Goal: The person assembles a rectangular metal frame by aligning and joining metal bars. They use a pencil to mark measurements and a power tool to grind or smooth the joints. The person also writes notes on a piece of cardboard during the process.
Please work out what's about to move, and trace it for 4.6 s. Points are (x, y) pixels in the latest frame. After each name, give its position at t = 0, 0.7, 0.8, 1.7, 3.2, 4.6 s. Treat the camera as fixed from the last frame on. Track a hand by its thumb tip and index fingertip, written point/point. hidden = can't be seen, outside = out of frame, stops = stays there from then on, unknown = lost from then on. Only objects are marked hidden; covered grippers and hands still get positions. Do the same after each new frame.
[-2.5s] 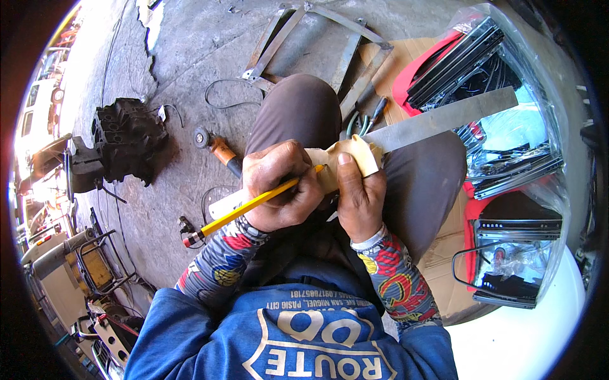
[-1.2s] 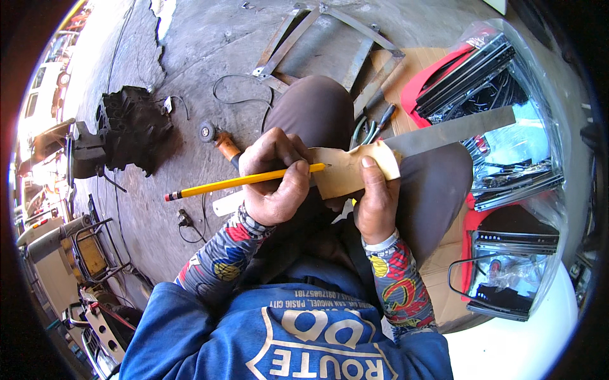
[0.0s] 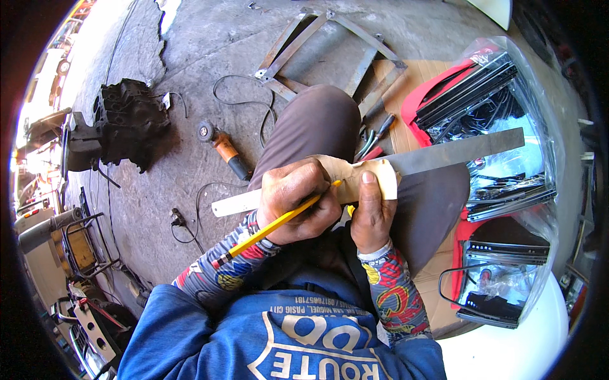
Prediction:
yellow pencil: (278, 222) (256, 200) (262, 209) (274, 216) (281, 216) (275, 207)
left hand: (331, 189)/(320, 195) (313, 176)/(300, 178) (318, 182)/(306, 186) (328, 184)/(317, 189) (331, 184)/(322, 189) (328, 183)/(321, 184)

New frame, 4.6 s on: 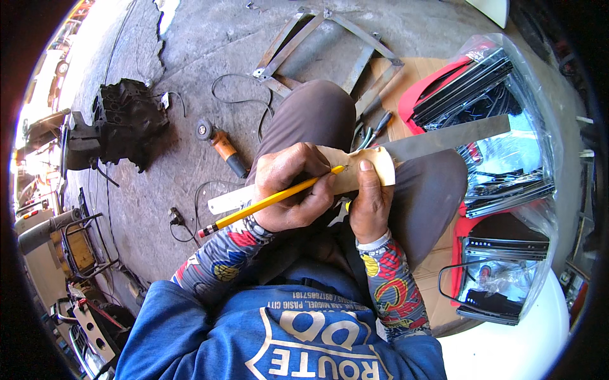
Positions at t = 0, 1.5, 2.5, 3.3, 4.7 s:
left hand: (325, 175)/(318, 175) (313, 169)/(308, 163) (318, 165)/(311, 164) (320, 169)/(315, 171) (320, 172)/(314, 174)
right hand: (369, 161)/(354, 152) (386, 154)/(356, 150) (386, 155)/(360, 148) (378, 154)/(358, 149) (372, 164)/(362, 150)

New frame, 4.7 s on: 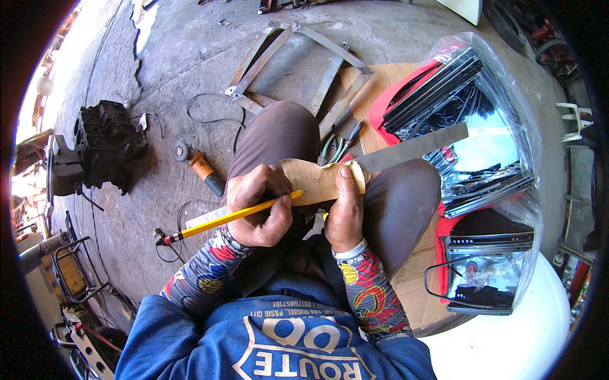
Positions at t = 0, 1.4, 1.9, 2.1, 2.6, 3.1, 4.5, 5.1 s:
left hand: (285, 194)/(279, 196) (281, 199)/(274, 201) (283, 198)/(277, 201) (283, 199)/(276, 201) (284, 199)/(275, 200) (284, 194)/(277, 195) (285, 192)/(278, 191) (287, 183)/(279, 183)
right hand: (338, 180)/(329, 166) (342, 172)/(327, 166) (333, 178)/(329, 164) (333, 178)/(329, 163) (340, 174)/(328, 165) (338, 177)/(324, 169) (327, 181)/(318, 172) (326, 179)/(317, 170)

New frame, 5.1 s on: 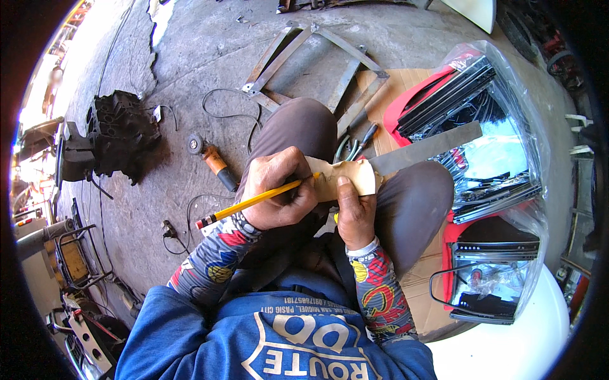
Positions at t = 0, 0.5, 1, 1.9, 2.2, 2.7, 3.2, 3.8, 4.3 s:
yellow pencil: (259, 199) (245, 200) (262, 211) (261, 233) (262, 232) (264, 229) (268, 209) (272, 210) (274, 209)
left hand: (306, 178)/(299, 178) (297, 184)/(290, 183) (308, 191)/(302, 191) (302, 208)/(300, 204) (301, 205)/(300, 203) (304, 202)/(302, 198) (317, 191)/(308, 190) (317, 194)/(313, 189) (319, 193)/(314, 189)
right hand: (343, 177)/(334, 168) (340, 181)/(334, 171) (338, 184)/(333, 174) (350, 175)/(339, 166) (356, 170)/(342, 165) (362, 168)/(344, 165) (358, 173)/(345, 166) (355, 175)/(344, 168) (360, 171)/(344, 165)

